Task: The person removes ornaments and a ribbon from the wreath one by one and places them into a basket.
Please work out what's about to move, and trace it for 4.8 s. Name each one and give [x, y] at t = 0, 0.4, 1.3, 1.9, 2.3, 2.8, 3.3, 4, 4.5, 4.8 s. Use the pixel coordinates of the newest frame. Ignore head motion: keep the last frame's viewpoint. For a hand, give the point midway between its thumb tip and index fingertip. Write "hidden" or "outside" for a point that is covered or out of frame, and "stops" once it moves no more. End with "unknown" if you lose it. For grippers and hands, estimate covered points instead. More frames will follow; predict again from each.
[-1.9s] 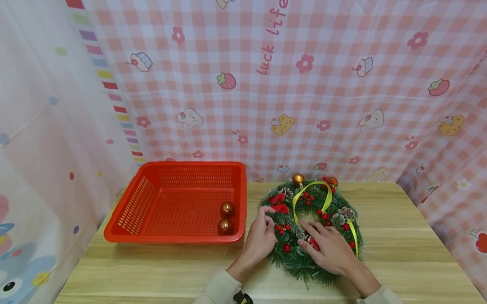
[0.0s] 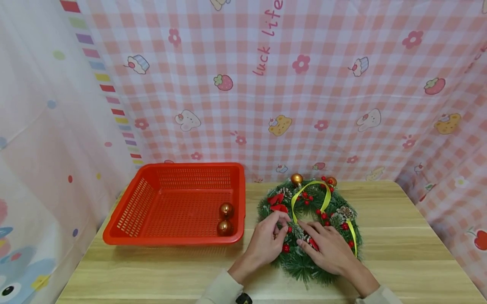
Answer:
gold ball ornament: hidden hidden [259, 223] [220, 207] [206, 209] [205, 208] [200, 209] [190, 212] stops
glittery gold ball ornament: [331, 182] [331, 182] [331, 182] [331, 182] [331, 182] [331, 182] [331, 182] [331, 182] [319, 179] [319, 179]
left hand: [286, 220] [282, 220] [273, 208] [234, 194] [221, 195] [218, 197] [217, 195] [245, 199] stops

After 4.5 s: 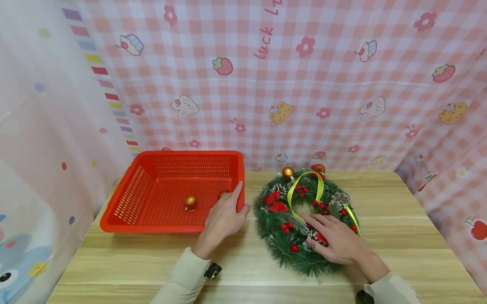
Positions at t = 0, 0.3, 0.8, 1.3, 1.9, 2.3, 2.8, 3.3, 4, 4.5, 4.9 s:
green Christmas wreath with yellow ribbon: [307, 221] [306, 221] [306, 222] [306, 221] [303, 221] [302, 221] [302, 221] [302, 221] [300, 229] stops
gold ball ornament: [288, 172] [287, 174] [287, 173] [286, 174] [273, 181] [269, 185] [269, 185] [270, 185] [262, 204] [262, 206] hidden
glittery gold ball ornament: [320, 170] [319, 169] [319, 169] [318, 169] [306, 169] [301, 170] [302, 170] [302, 169] [281, 175] stops
left hand: [245, 190] [245, 189] [246, 190] [245, 190] [245, 190] [245, 190] [245, 190] [245, 190] [245, 190] [254, 196] [274, 201]
right hand: [298, 223] [304, 223] [318, 213] [320, 208] [317, 205] [316, 204] [322, 196] [315, 197] [310, 202] [309, 202] unknown

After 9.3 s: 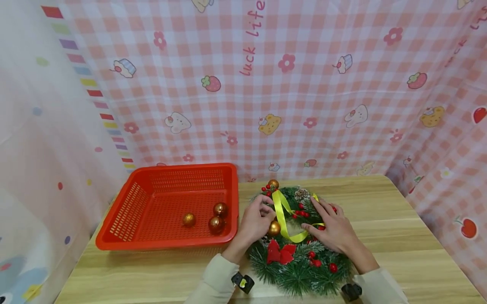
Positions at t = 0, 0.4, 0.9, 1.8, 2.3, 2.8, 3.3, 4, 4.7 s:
gold ball ornament: [274, 228] [279, 226] [288, 224] [289, 218] [285, 220] [269, 216] [240, 211] [212, 213] [201, 211]
left hand: [272, 206] [271, 202] [277, 201] [287, 202] [282, 201] [266, 195] [235, 190] [207, 194] [201, 197]

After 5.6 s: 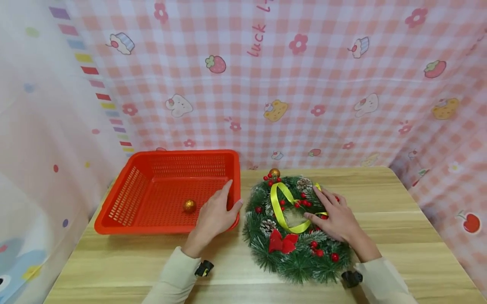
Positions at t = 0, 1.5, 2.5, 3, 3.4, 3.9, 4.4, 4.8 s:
green Christmas wreath with yellow ribbon: [298, 226] [300, 221] [303, 215] [305, 215] [304, 214] [305, 214] [309, 212] [309, 213]
glittery gold ball ornament: [274, 174] [267, 173] [253, 185] [254, 185] [254, 186] [250, 193] [254, 213] [254, 212]
right hand: [306, 198] [308, 209] [309, 195] [268, 203] [265, 205] [268, 214] [286, 224] [286, 218]

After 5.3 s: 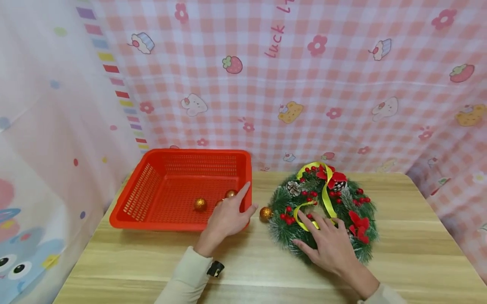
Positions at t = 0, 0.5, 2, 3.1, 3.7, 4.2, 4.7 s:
glittery gold ball ornament: [266, 214] [268, 221] [273, 221] [273, 221] [278, 230] [284, 238] [281, 231]
left hand: [252, 191] [252, 192] [280, 211] [280, 210] [280, 210] [284, 209] [283, 204]

